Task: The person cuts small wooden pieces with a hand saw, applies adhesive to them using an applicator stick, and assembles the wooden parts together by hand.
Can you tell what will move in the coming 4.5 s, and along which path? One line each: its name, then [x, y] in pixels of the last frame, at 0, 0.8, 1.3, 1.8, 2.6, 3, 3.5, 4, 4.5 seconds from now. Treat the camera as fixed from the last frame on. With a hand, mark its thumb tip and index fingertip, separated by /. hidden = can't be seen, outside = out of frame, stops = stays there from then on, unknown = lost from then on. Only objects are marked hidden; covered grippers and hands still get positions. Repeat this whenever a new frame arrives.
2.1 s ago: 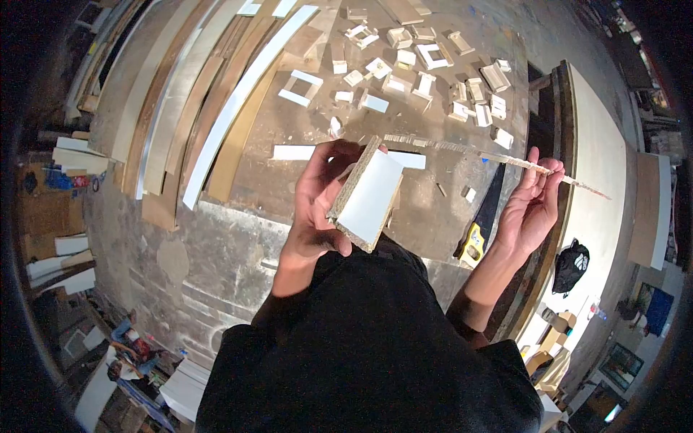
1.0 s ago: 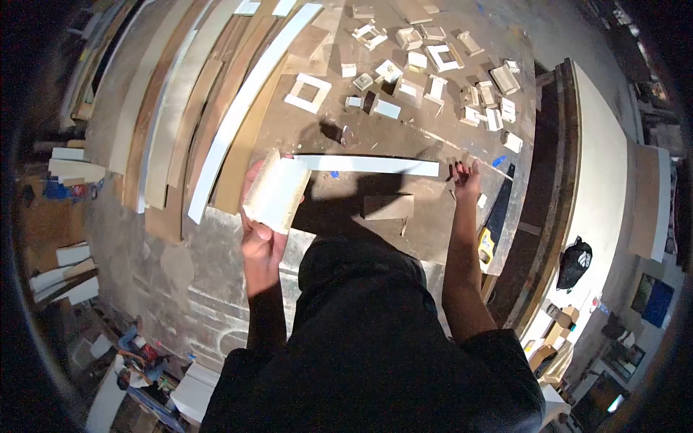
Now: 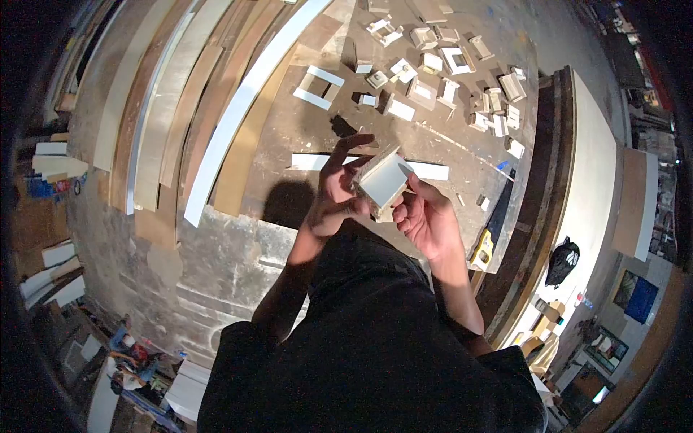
small white-faced wooden channel assembly: [383, 180] [465, 194] [482, 209] [483, 226] [502, 239] [498, 234] [497, 231] [476, 198] [502, 157]
left hand: [370, 213]/[372, 141] [430, 202]/[451, 174] [472, 210]/[468, 190] [479, 215]/[478, 222] [496, 226]/[495, 224] [489, 219]/[489, 217] [488, 214]/[487, 213] [468, 204]/[464, 202] [415, 227]/[410, 220]
right hand: [417, 176]/[395, 175] [488, 215]/[466, 216] [493, 232]/[480, 232] [526, 243]/[510, 206] [518, 260]/[512, 216] [512, 260]/[509, 215] [513, 256]/[507, 212] [483, 216]/[473, 215] [510, 165]/[503, 164]

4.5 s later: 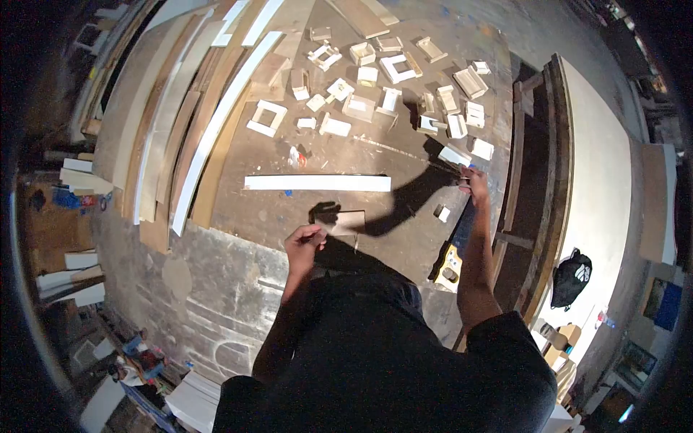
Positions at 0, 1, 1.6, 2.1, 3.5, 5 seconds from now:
medium-length white laminated board: [317, 182] [317, 182] [317, 182] [319, 185] [359, 194] [357, 198]
left hand: [324, 234]/[320, 228] [328, 241]/[326, 238] [286, 211]/[278, 190] [266, 192]/[265, 174] [192, 144]/[184, 135] [205, 81]/[202, 78]
right hand: [466, 165]/[461, 167] [452, 203]/[461, 197] [391, 203]/[404, 191] [327, 195]/[328, 171] [365, 210]/[368, 190] [369, 205]/[382, 191]

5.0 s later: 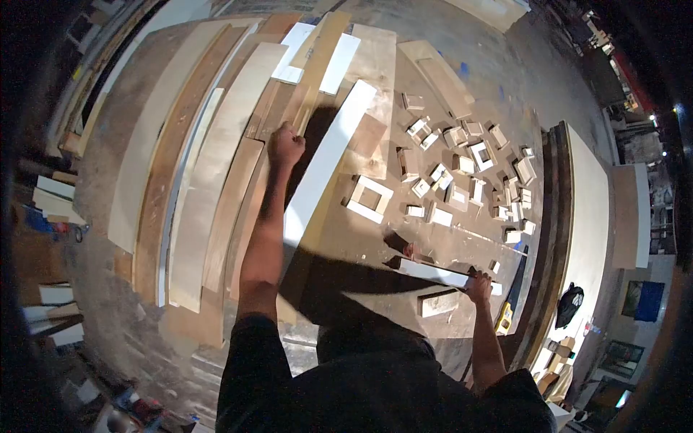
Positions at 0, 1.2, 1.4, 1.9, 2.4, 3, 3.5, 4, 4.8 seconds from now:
medium-length white laminated board: [449, 278] [449, 278] [449, 278] [449, 278] [449, 278] [449, 278] [453, 279] [455, 281] [477, 293]
long thin wooden strip: [284, 135] [268, 265] [292, 280] [434, 347] [400, 355] [439, 327] [401, 294] [337, 262] [357, 254]
left hand: [297, 138]/[292, 132] [273, 63]/[298, 56] [340, 84]/[372, 73] [544, 307]/[537, 299] [474, 330]/[470, 327] [495, 320]/[492, 317] [429, 306]/[429, 302] [390, 279]/[392, 276] [404, 270]/[409, 262]
right hand: [466, 286]/[475, 273] [468, 297]/[475, 286] [471, 298]/[480, 290] [492, 291]/[489, 287] [491, 316]/[485, 317] [527, 302]/[522, 303] [499, 304]/[510, 290] [502, 302]/[509, 292] [518, 314]/[522, 306]

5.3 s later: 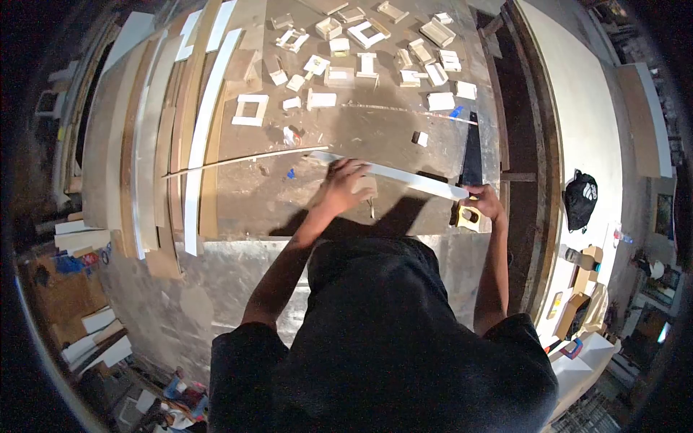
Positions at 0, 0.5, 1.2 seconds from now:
medium-length white laminated board: [395, 174] [388, 213] [296, 235]
brown rectangular wooden block: [360, 189] [360, 189] [339, 176]
left hand: [371, 188]/[367, 165] [414, 219]/[405, 202] [280, 228]/[310, 246]
right hand: [463, 204]/[463, 191] [463, 205]/[459, 195] [352, 199]/[347, 199]

